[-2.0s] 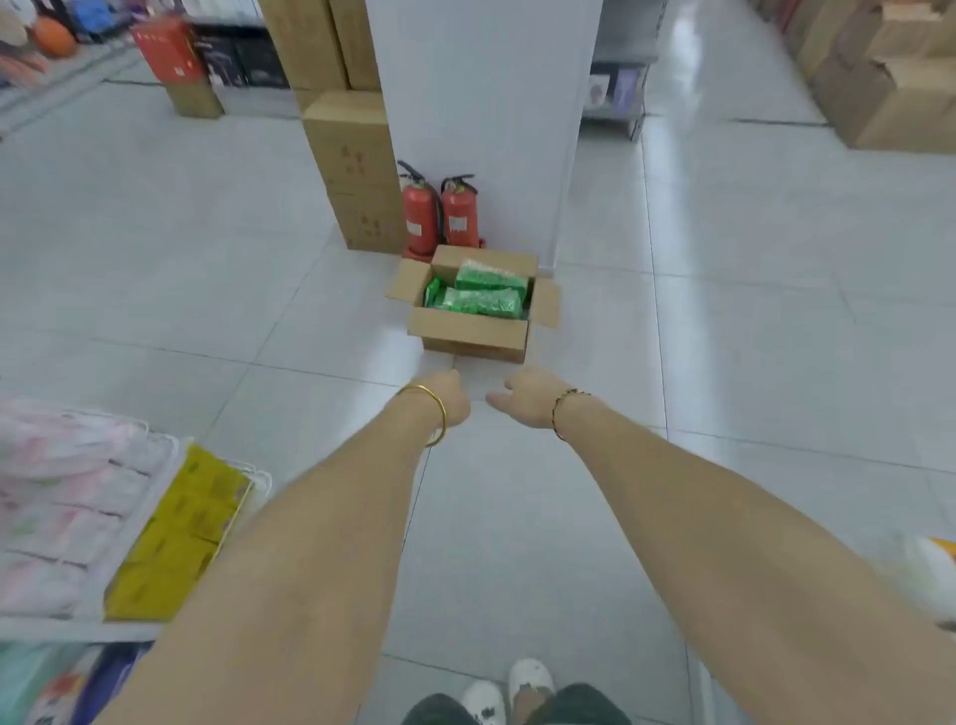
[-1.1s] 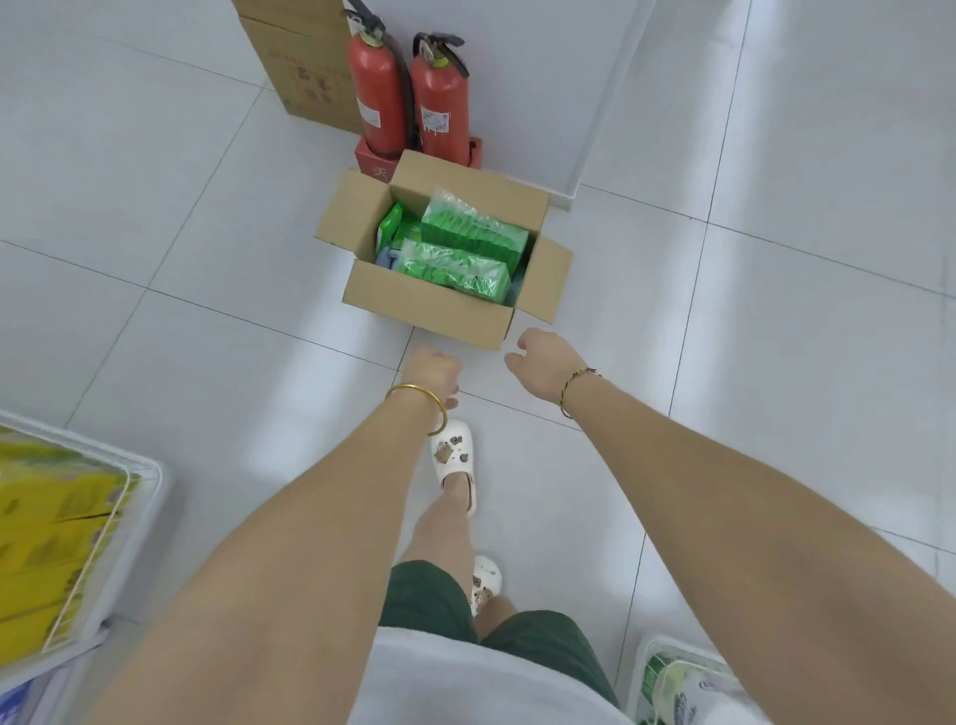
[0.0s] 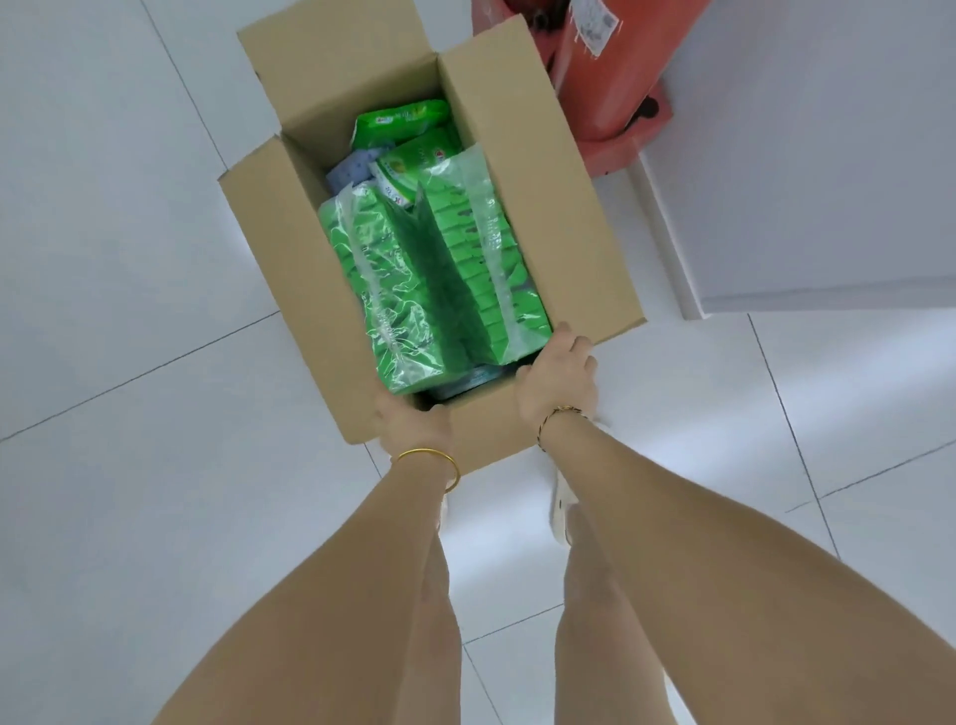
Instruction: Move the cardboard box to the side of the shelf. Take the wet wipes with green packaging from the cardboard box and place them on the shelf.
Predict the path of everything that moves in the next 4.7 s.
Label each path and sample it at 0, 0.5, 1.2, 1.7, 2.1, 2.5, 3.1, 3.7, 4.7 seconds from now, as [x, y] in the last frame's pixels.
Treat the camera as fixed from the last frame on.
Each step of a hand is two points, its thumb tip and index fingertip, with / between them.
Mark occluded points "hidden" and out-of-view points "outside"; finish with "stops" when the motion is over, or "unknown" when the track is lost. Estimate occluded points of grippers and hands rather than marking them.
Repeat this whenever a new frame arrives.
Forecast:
open cardboard box: [430, 247] [431, 261] [414, 273] [297, 323] [98, 406] outside outside outside outside
left hand: [435, 412]/[375, 379] [419, 405]/[372, 379] [366, 420]/[358, 388] [254, 485]/[228, 447] [97, 570]/[56, 541] outside outside outside outside
right hand: [536, 365]/[567, 325] [566, 338]/[578, 282] [535, 352]/[519, 277] [398, 372]/[340, 312] [150, 409]/[65, 378] outside outside outside outside

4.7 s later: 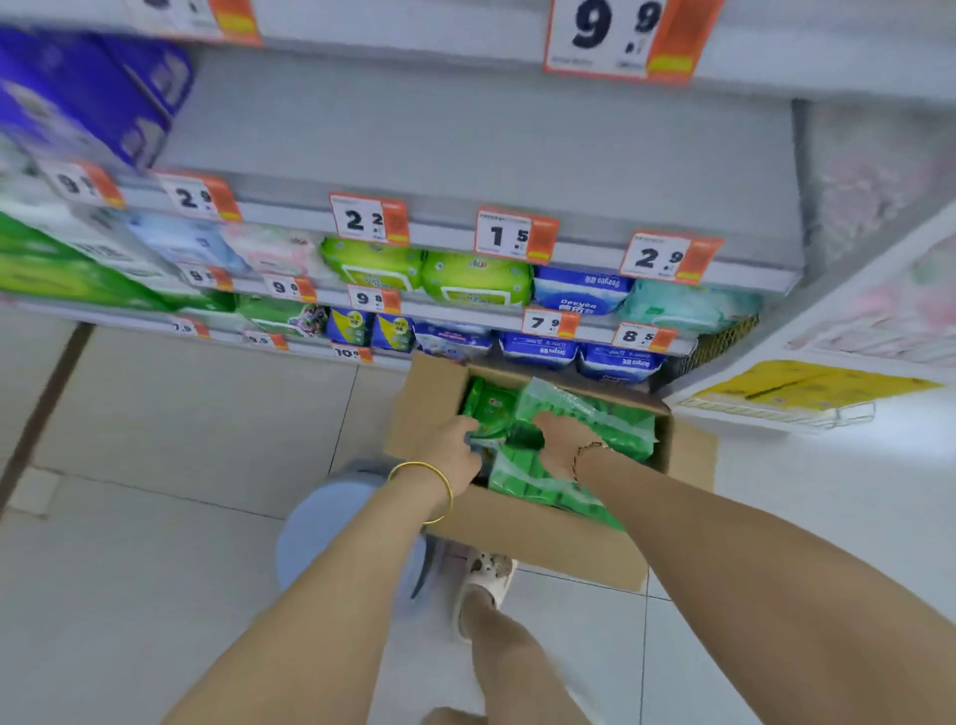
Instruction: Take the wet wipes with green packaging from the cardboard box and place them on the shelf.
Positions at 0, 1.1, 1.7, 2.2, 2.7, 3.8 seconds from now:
plastic-wrapped bundle of green wipes: [590, 419] [588, 422] [584, 422] [524, 373] [413, 317] [265, 89]
left hand: [474, 453]/[476, 424] [474, 371]/[490, 372] [508, 384]/[521, 371] [468, 388]/[485, 319] [351, 305]/[335, 255] [151, 75]/[166, 73]
right hand: [560, 446]/[537, 421] [528, 401]/[539, 386] [573, 406]/[575, 399] [520, 347]/[522, 347] [386, 267]/[384, 251] [291, 77]/[293, 79]

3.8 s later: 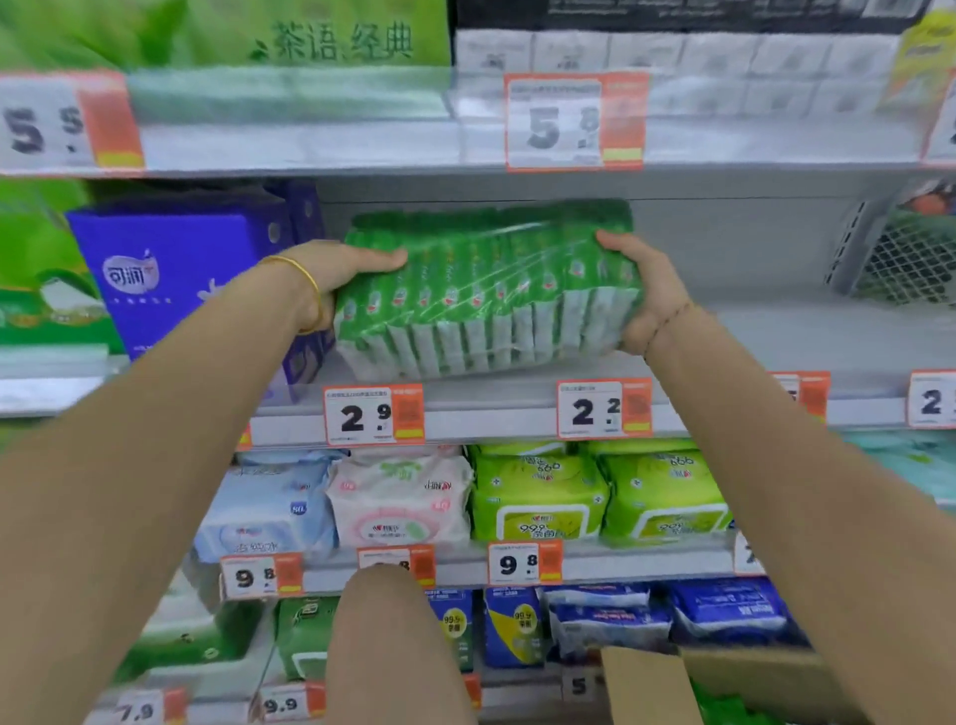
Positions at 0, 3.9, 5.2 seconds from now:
plastic-wrapped bundle of green wipes: [485, 292] [503, 256] hidden
left hand: [409, 260]/[405, 270] [444, 298]/[419, 251] [739, 707]/[755, 696]
right hand: [588, 239]/[570, 251] [521, 277]/[547, 244] outside

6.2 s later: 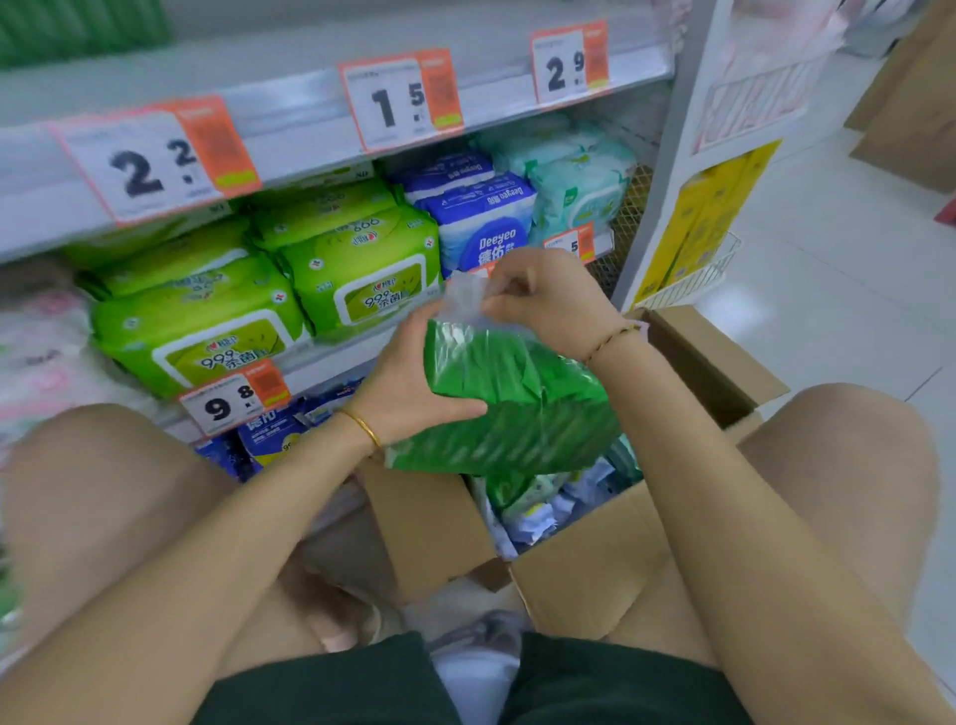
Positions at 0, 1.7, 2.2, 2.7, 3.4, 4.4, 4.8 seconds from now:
plastic-wrapped bundle of green wipes: [508, 396] outside outside outside hidden outside outside
small green wet wipe pack: [504, 456] [504, 456] [504, 456] [504, 456] [504, 456] [295, 363] outside
left hand: [489, 401]/[442, 297] outside outside outside [438, 424]/[453, 410] [248, 351]/[226, 279] outside
right hand: [484, 304]/[486, 304] outside outside outside [503, 434]/[495, 434] [275, 344]/[265, 345] outside

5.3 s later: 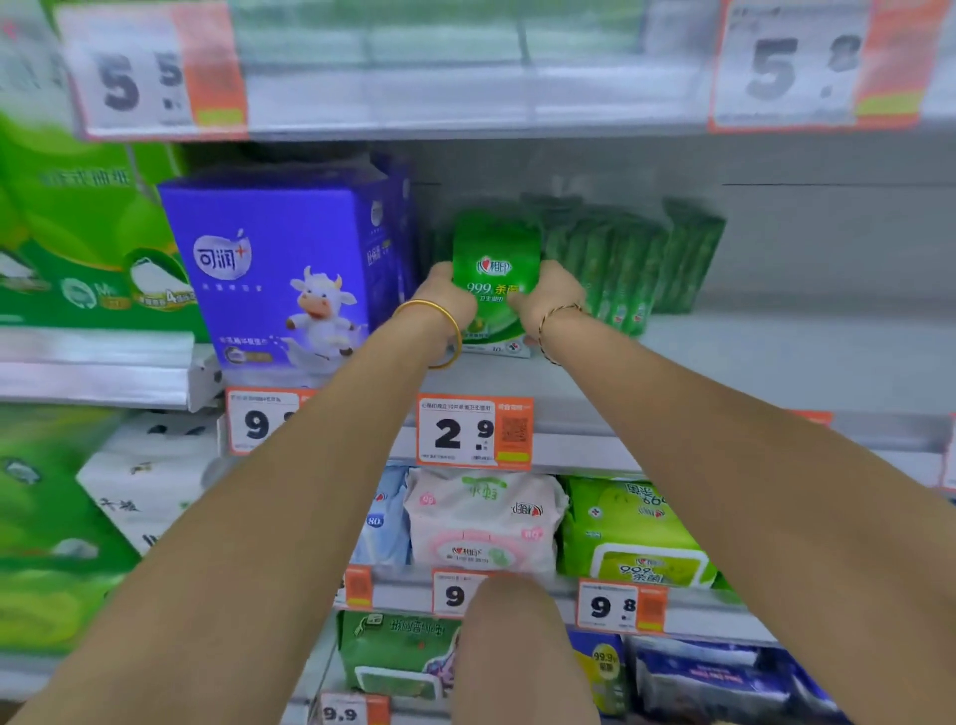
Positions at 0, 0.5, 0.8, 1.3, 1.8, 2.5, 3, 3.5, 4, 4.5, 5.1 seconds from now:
small green wet wipe pack: outside outside outside outside outside [841, 622] [510, 265] [492, 292] [493, 289] [509, 333] [509, 333]
left hand: [465, 318]/[467, 274] [470, 319]/[447, 289] [609, 378]/[604, 303] outside outside [788, 608]/[745, 549] [478, 291]/[475, 254] [458, 319]/[456, 287] [478, 326]/[451, 269] outside/[916, 718] outside
right hand: [509, 291]/[528, 282] [521, 306]/[544, 291] [653, 359]/[668, 338] outside outside [809, 608]/[804, 581] [513, 294]/[533, 269] [514, 322]/[532, 293] [510, 317]/[552, 285] outside outside

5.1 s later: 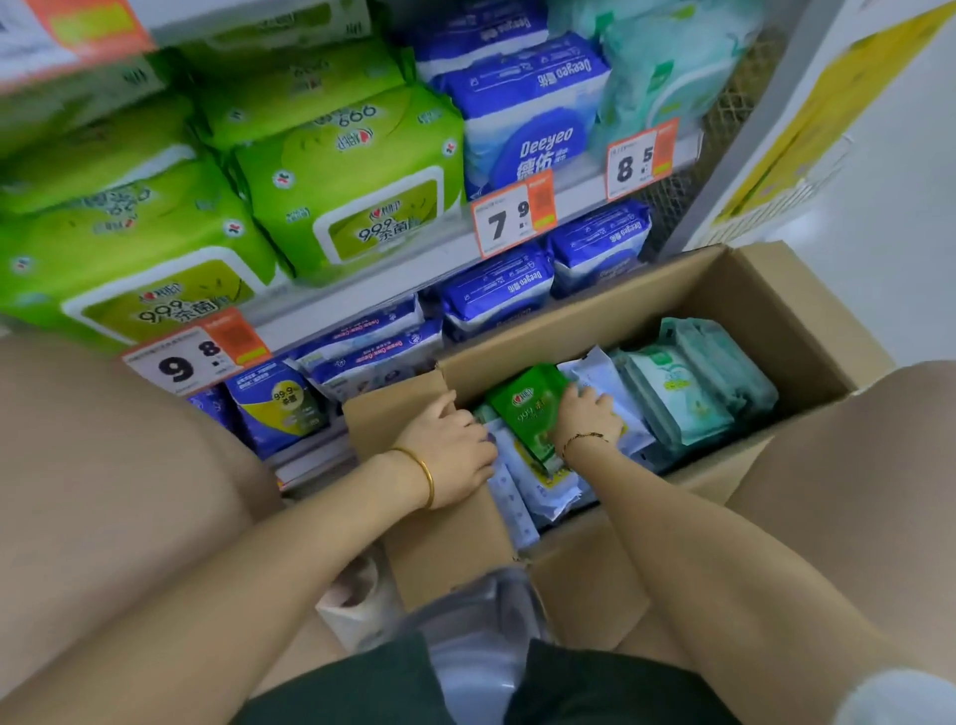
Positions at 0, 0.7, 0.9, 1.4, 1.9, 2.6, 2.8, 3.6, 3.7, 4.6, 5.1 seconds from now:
small green wet wipe pack: [533, 411] [485, 436] [450, 390] hidden hidden outside hidden hidden hidden hidden hidden
small green wet wipe pack: hidden [533, 453] [533, 453] [533, 453] hidden hidden hidden [516, 415] [515, 414] [409, 370] hidden
left hand: [494, 458]/[482, 454] [445, 459]/[444, 467] [400, 392]/[389, 412] unknown
right hand: [561, 431]/[575, 395] [492, 429]/[511, 413] [460, 376]/[477, 349] unknown

